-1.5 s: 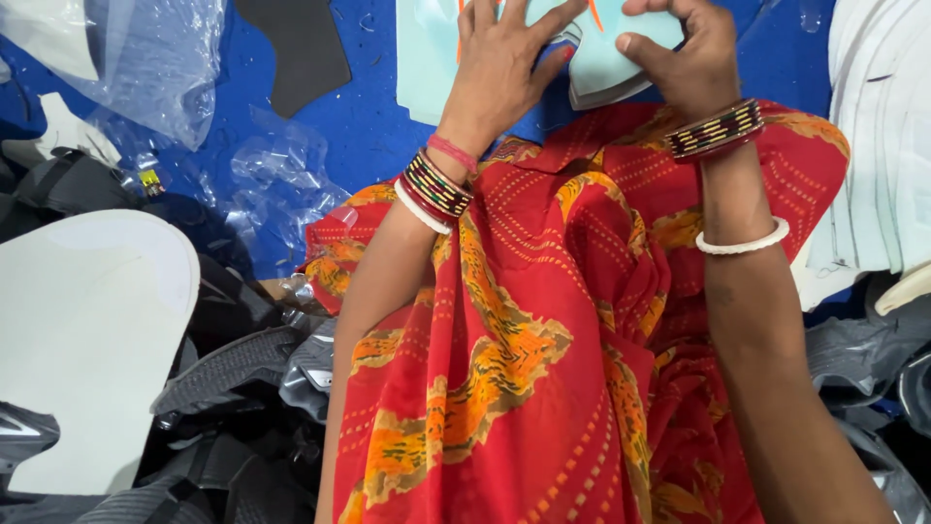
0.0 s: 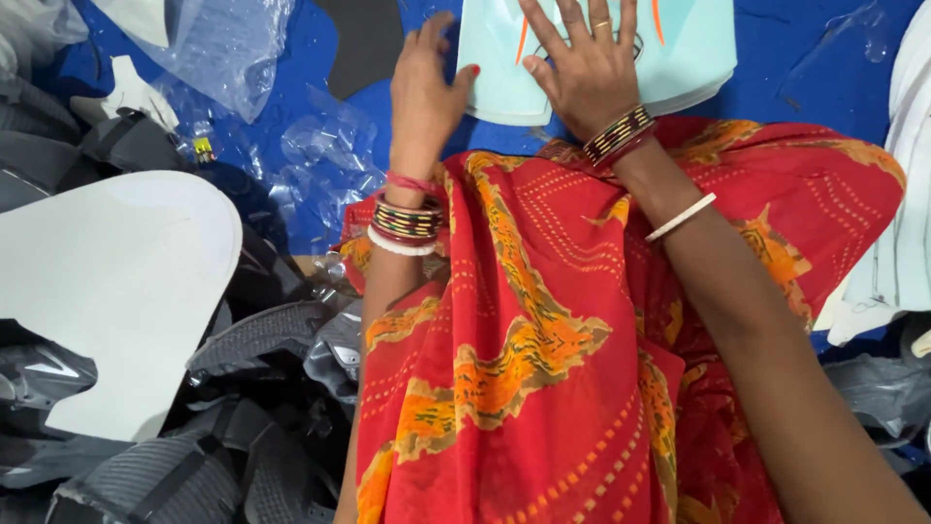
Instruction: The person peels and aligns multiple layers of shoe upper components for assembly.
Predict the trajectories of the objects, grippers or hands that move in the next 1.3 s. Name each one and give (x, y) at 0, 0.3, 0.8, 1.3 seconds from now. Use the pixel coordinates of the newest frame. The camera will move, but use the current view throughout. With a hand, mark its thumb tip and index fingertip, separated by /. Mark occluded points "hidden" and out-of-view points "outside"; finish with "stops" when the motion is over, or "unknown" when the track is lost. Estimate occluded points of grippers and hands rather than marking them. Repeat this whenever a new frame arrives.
stack of mint and white shoe uppers with orange and yellow stripes: (599, 22) outside stops
left hand: (477, 72)/(454, 21) (566, 44)/outside (605, 67)/outside (605, 71)/outside
right hand: (529, 61)/(531, 5) (555, 16)/outside outside outside

